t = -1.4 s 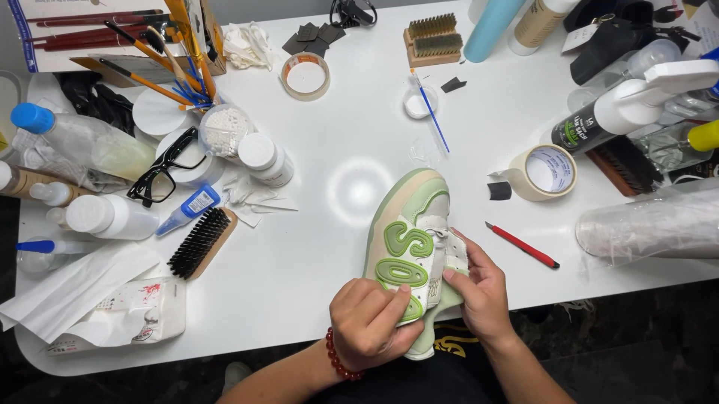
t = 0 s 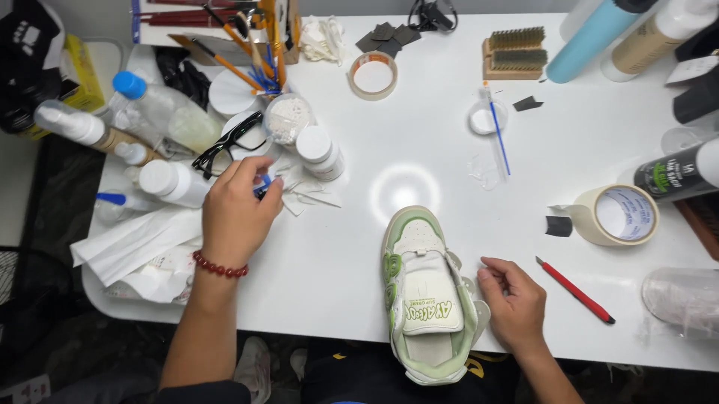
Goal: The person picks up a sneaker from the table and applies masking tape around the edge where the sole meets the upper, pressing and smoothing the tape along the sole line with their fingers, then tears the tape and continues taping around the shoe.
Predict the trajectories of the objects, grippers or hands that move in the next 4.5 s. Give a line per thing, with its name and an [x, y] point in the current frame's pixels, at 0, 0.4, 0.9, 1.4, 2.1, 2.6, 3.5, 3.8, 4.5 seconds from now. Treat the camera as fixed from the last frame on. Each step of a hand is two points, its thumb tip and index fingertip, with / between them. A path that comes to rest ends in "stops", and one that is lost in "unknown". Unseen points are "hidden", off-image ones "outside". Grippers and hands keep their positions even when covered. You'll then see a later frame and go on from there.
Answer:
narrow masking tape roll with orange core: [373, 75] [373, 75] [373, 75] [409, 79] [418, 231] [382, 227] [355, 231] [353, 230] [348, 251]
left hand: [278, 179]/[270, 161] [365, 210]/[358, 191] [373, 239]/[371, 213] [357, 217]/[362, 200] [384, 247]/[391, 218] [385, 239]/[387, 214] [371, 249]/[368, 223] [361, 229]/[361, 211] [355, 228]/[365, 215]
right hand: [483, 272]/[485, 260] [497, 268]/[496, 260] [375, 121]/[372, 103] [405, 107]/[412, 106] [438, 238]/[430, 236] [438, 253]/[448, 221] [377, 245]/[379, 235] [358, 220]/[359, 211] [365, 231]/[362, 226]

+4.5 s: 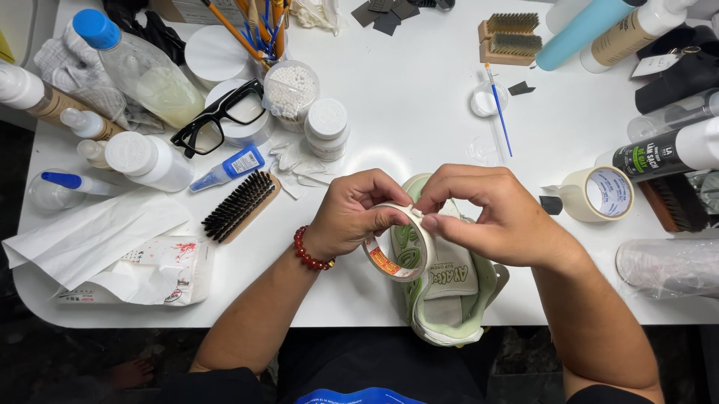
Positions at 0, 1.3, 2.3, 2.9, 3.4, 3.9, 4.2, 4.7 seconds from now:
white and green sneaker: [445, 269] [445, 269] [445, 269] [438, 274] [458, 301] [457, 316] [457, 328] [442, 306]
narrow masking tape roll with orange core: [397, 241] [395, 251] [420, 257] outside outside outside outside outside
left hand: [399, 215]/[404, 200] [405, 203]/[413, 213] [413, 205]/[426, 204] [408, 202]/[416, 184] [469, 256]/[490, 228] [487, 289]/[479, 241] [489, 319]/[491, 266] [455, 275]/[459, 237]
right hand: [428, 219]/[421, 214] [439, 226]/[439, 213] [534, 277]/[561, 271] [570, 386]/[566, 381] outside outside [522, 344]/[524, 334] outside

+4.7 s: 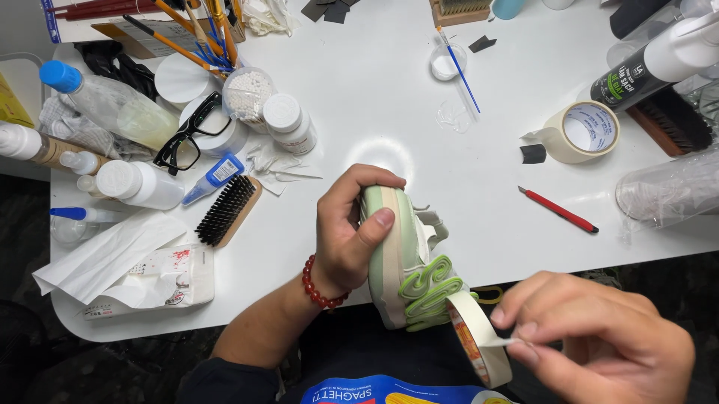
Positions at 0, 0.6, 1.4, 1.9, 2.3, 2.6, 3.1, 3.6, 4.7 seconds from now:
white and green sneaker: [406, 258] [429, 218] [422, 194] [422, 196] [420, 202] [417, 206] [422, 206] [420, 202] [419, 192]
narrow masking tape roll with orange core: [479, 339] [441, 361] [428, 285] [444, 288] [451, 288] [450, 289] [455, 290] [450, 286] [454, 274]
left hand: [390, 220]/[397, 188] [414, 179]/[425, 142] [421, 200]/[429, 166] [427, 216]/[428, 175] [430, 224]/[423, 179] [430, 225]/[424, 182] [430, 227]/[424, 183] [420, 227]/[422, 181] [421, 217]/[423, 179]
right hand: [517, 338]/[528, 324] [470, 317]/[473, 303] [451, 205]/[447, 193] [454, 195]/[455, 182] [452, 198]/[452, 185] [446, 205]/[449, 183] [448, 208]/[453, 185] [445, 205]/[450, 175] [432, 202]/[440, 163]

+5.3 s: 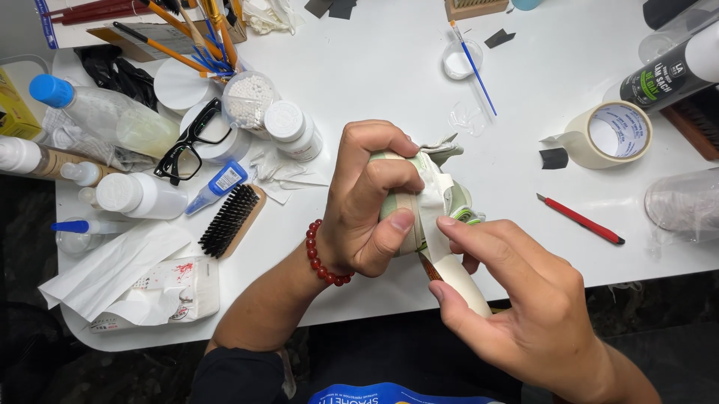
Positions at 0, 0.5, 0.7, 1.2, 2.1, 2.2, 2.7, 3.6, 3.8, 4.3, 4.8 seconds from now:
white and green sneaker: [427, 202] [424, 198] [422, 196] [415, 195] [410, 193] [410, 193] [407, 194] [420, 188] [428, 187] [414, 180] [409, 179]
narrow masking tape roll with orange core: [457, 286] [442, 280] [451, 277] [455, 266] [448, 241] [446, 256] [446, 271] [448, 263] [451, 256] [441, 255] [430, 234]
left hand: [407, 216]/[413, 183] [407, 208]/[412, 183] [408, 207]/[414, 189] [397, 206]/[406, 177] [385, 196]/[395, 154] [386, 195]/[390, 148] [381, 192]/[383, 145] [392, 194]/[401, 177] [404, 211]/[406, 183] [384, 220]/[392, 190] [386, 224]/[394, 199]
right hand: [436, 287]/[446, 222] [438, 283]/[422, 216] [437, 276]/[421, 212] [433, 273]/[416, 221] [423, 269]/[406, 218] [422, 273]/[407, 219] [420, 276]/[413, 223] [421, 266]/[413, 213] [423, 260]/[414, 206] [410, 260]/[400, 209] [404, 256]/[396, 215]

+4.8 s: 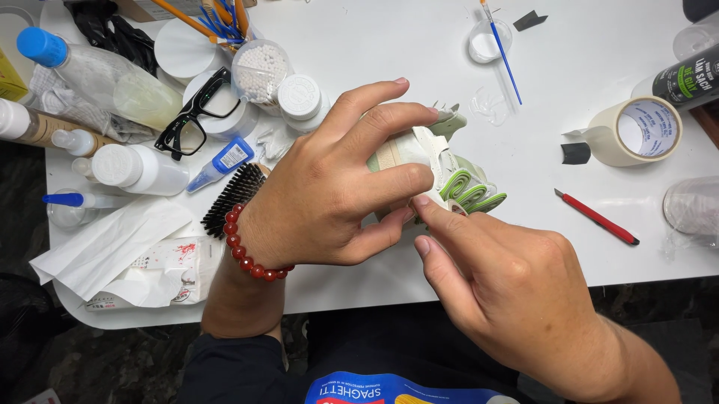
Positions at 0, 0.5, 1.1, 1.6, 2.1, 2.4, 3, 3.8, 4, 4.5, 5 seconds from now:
white and green sneaker: [436, 164] [434, 163] [431, 157] [420, 147] [415, 148] [415, 147] [411, 147] [414, 147] [411, 148] [398, 140] [359, 152]
narrow masking tape roll with orange core: [455, 224] [455, 221] [448, 233] [454, 229] [440, 228] [435, 230] [439, 226] [431, 226] [435, 221] [428, 220] [410, 209]
left hand: [407, 212]/[420, 185] [409, 209]/[419, 183] [405, 203]/[416, 176] [394, 188]/[401, 163] [395, 190]/[399, 166] [394, 191]/[401, 168] [395, 187]/[398, 167] [390, 193]/[396, 171] [391, 188]/[393, 166] [387, 186]/[391, 164] [364, 195]/[365, 173]
right hand: [424, 247]/[418, 202] [424, 241]/[416, 199] [421, 236]/[419, 196] [413, 246]/[420, 178] [408, 235]/[408, 177] [406, 233]/[410, 182] [407, 229]/[410, 180] [404, 230]/[405, 188] [404, 228]/[406, 185] [396, 230]/[399, 187] [387, 224]/[388, 178]

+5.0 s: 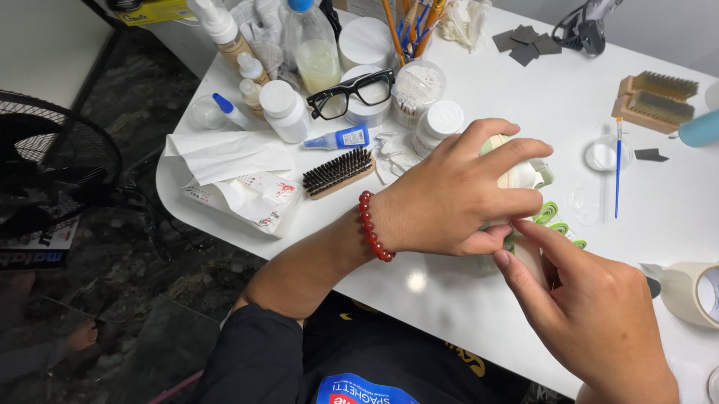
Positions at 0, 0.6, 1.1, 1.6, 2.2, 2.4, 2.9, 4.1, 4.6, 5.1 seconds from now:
white and green sneaker: [524, 191] [466, 193] [431, 202] [429, 202] [506, 195] [526, 196] [530, 207] [507, 249] [520, 239] [520, 245]
narrow masking tape roll with orange core: [531, 258] [503, 244] [489, 200] [474, 230] [520, 252] [535, 261] [534, 285] [488, 331] [510, 345] [501, 351]
left hand: [502, 226]/[523, 209] [454, 234]/[470, 208] [428, 228]/[438, 214] [429, 240]/[451, 213] [488, 217]/[512, 175] [513, 219]/[546, 153] [515, 217]/[539, 153] [469, 230]/[483, 202] [497, 257]/[527, 195] [498, 270]/[537, 211]
right hand: [505, 260]/[521, 224] [473, 256]/[482, 214] [463, 207]/[471, 183] [459, 235]/[465, 196] [500, 252]/[503, 212] [511, 257]/[521, 219] [503, 284]/[514, 234] [458, 328]/[476, 278] [544, 298]/[566, 263] [544, 253]/[549, 240]

